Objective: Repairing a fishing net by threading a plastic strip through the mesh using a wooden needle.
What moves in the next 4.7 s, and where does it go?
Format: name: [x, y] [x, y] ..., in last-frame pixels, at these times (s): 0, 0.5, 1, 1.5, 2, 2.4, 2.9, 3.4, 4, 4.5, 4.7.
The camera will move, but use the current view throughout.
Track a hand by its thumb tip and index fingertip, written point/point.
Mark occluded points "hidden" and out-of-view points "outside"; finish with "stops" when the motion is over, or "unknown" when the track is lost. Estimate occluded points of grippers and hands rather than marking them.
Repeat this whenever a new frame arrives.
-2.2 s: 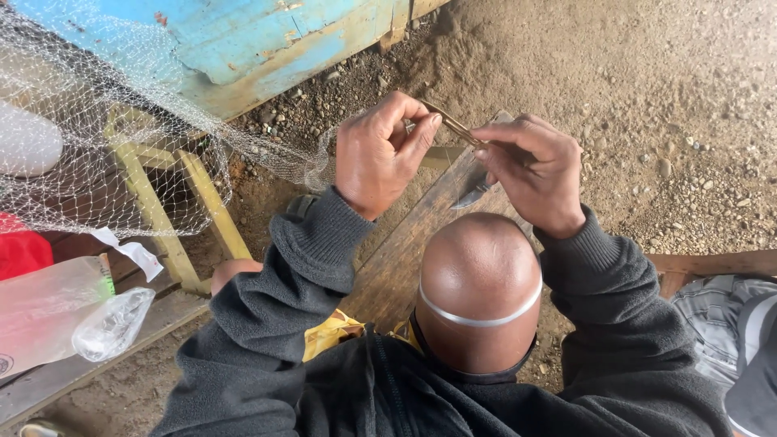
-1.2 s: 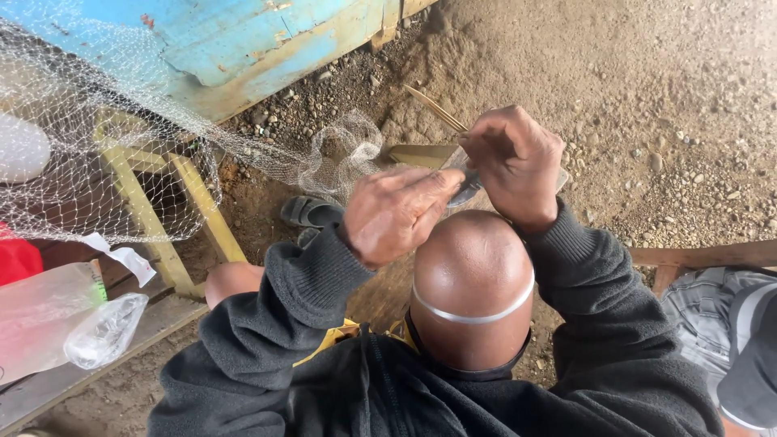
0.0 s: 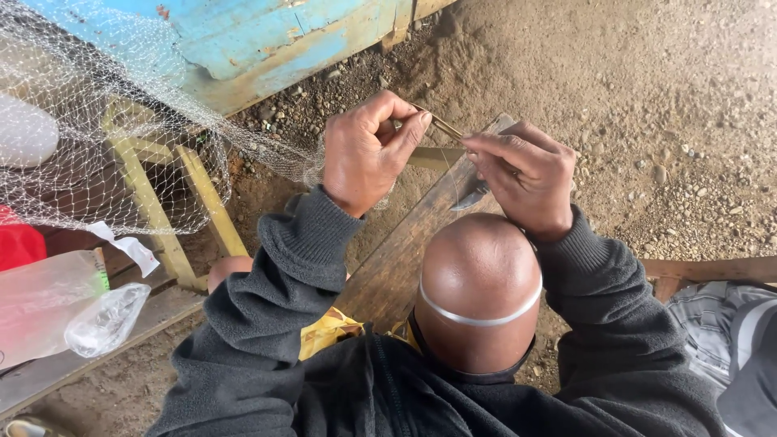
wooden netting needle: [456, 135] [483, 117] [466, 125] [458, 126] [457, 130] [479, 114] [485, 87] [524, 74] [508, 84] [488, 110] [479, 122]
left hand: [423, 114]/[417, 125] [432, 159]/[446, 148] [460, 181]/[483, 167] [428, 115]/[441, 121] [420, 113]/[416, 124] [422, 136]/[427, 140] [459, 180]/[479, 165] [468, 176]/[481, 170] [439, 145]/[445, 147] [446, 118]/[449, 109] [448, 107]/[448, 102]
right hand: [478, 145]/[467, 142] [486, 126]/[486, 110] [482, 126]/[475, 130] [477, 131]/[465, 131] [477, 139]/[464, 135] [485, 125]/[484, 110] [489, 102]/[485, 92] [529, 67]/[523, 65] [506, 94]/[503, 98] [492, 121]/[483, 120] [488, 133]/[472, 133]

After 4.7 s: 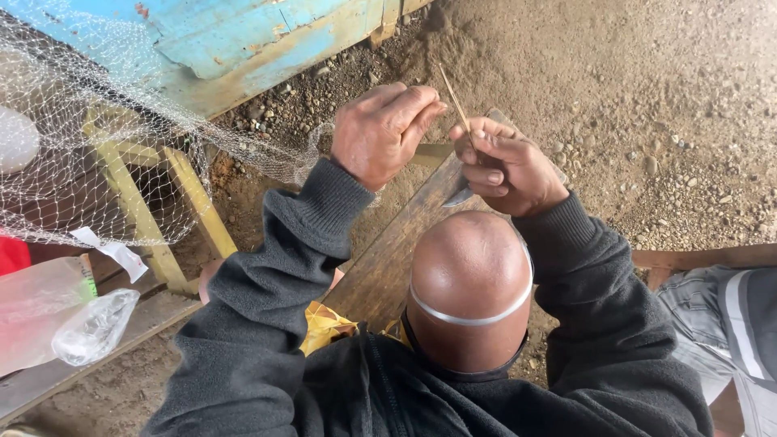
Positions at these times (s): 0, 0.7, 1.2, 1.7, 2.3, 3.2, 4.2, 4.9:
wooden netting needle: [464, 121] [455, 141] [472, 104] [501, 85] [516, 84] [494, 167] [501, 169] [499, 178]
left hand: [433, 107]/[432, 101] [429, 107]/[431, 114] [445, 154]/[455, 152] [449, 165]/[461, 155] [469, 184]/[478, 179] [475, 184]/[480, 195] [470, 161]/[470, 169] [474, 167]/[463, 170]
right hand: [473, 132]/[457, 133] [468, 150]/[448, 151] [478, 116]/[461, 114] [503, 85]/[494, 84] [515, 99]/[510, 81] [518, 178]/[500, 168] [514, 189]/[504, 162] [514, 196]/[503, 174]

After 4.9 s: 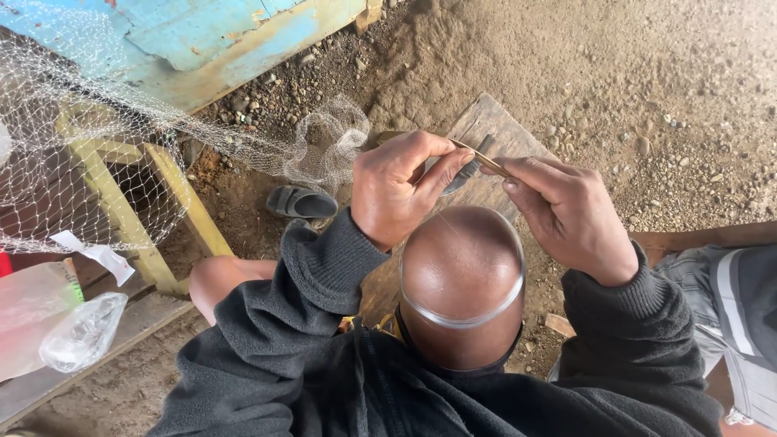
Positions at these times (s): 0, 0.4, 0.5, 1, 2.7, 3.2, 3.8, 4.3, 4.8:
wooden netting needle: [493, 165] [487, 165] [520, 135] [565, 93] hidden hidden [604, 75] [587, 170] [573, 245]
thin clear fishing line: [461, 323] [461, 322] [461, 322] [462, 322] [514, 238] [522, 254] [465, 329] [463, 328] [472, 326]
left hand: [467, 154]/[455, 158] [463, 150]/[446, 160] [456, 153]/[447, 159] [483, 203]/[492, 194] [512, 310]/[524, 285] [531, 355]/[541, 323] [472, 195]/[472, 164] [422, 150]/[431, 159] [349, 156]/[355, 167]
right hand: [508, 183]/[497, 161] [504, 186]/[485, 171] [531, 155]/[501, 159] [567, 97]/[554, 94] unknown

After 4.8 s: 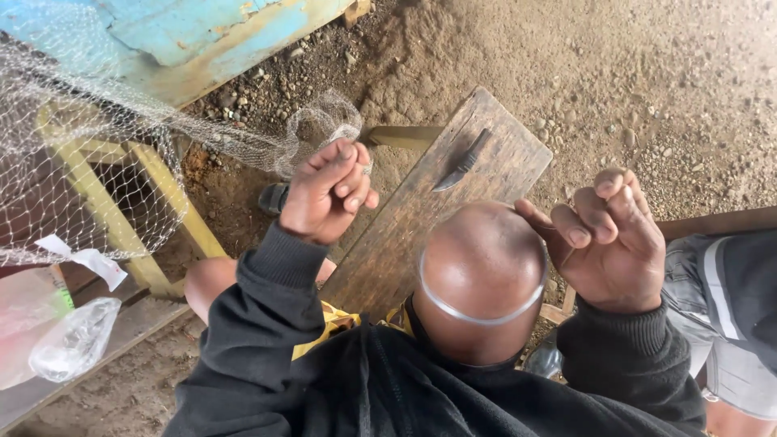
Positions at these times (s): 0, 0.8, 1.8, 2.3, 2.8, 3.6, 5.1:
wooden netting needle: [580, 239] [666, 163] hidden hidden hidden [504, 59] [524, 60]
thin clear fishing line: [481, 322] [474, 316] [456, 322] [462, 335] [477, 320] [457, 370] [460, 313]
left hand: [354, 155]/[359, 166] [312, 382]/[342, 379] [483, 5]/[494, 24] [342, 100]/[354, 106] [200, 204]/[217, 204] [345, 253]/[363, 219] [428, 183]/[437, 169]
right hand: [617, 194]/[606, 197] [674, 183]/[662, 168] unknown

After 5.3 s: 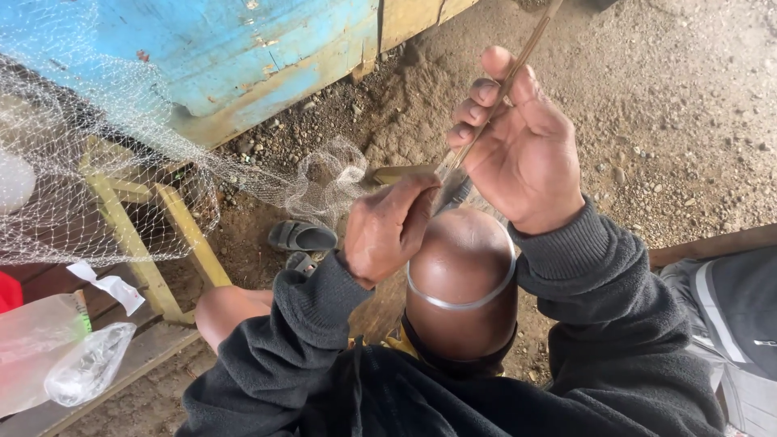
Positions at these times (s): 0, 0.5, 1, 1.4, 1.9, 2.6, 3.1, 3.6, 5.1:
wooden netting needle: [506, 85] [504, 77] [453, 117] [447, 135] [494, 90] [513, 69] [453, 125] [495, 107] [450, 131]
left hand: [429, 194]/[436, 183] [430, 191]/[432, 195] [433, 134]/[421, 134] [421, 114]/[402, 125] [441, 165]/[443, 162] [435, 167]/[438, 168] [445, 118]/[425, 125] [428, 141]/[427, 142] [425, 127]/[417, 141]
right hand: [517, 74]/[490, 61] [502, 96]/[484, 56] [464, 135]/[437, 125] [461, 147]/[429, 141] [497, 97]/[479, 95] [508, 83]/[488, 55] [465, 145]/[444, 153] [493, 113]/[468, 108] [462, 142]/[455, 180]

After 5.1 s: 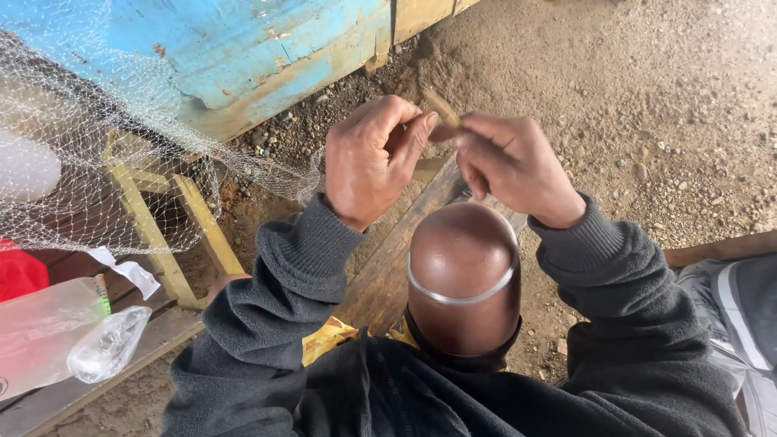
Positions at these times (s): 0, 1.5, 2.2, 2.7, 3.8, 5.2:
wooden netting needle: [452, 119] [536, 59] [456, 105] [450, 130] [505, 60] [459, 135]
left hand: [426, 115]/[419, 129] [453, 193]/[457, 189] [449, 120]/[433, 113] [432, 112]/[412, 125] [446, 167]/[444, 169] [432, 132]/[425, 141]
right hand: [463, 131]/[456, 169] [542, 52]/[517, 38] [467, 118]/[445, 126] [459, 139]/[441, 140] [502, 79]/[482, 55] [477, 152]/[457, 147]

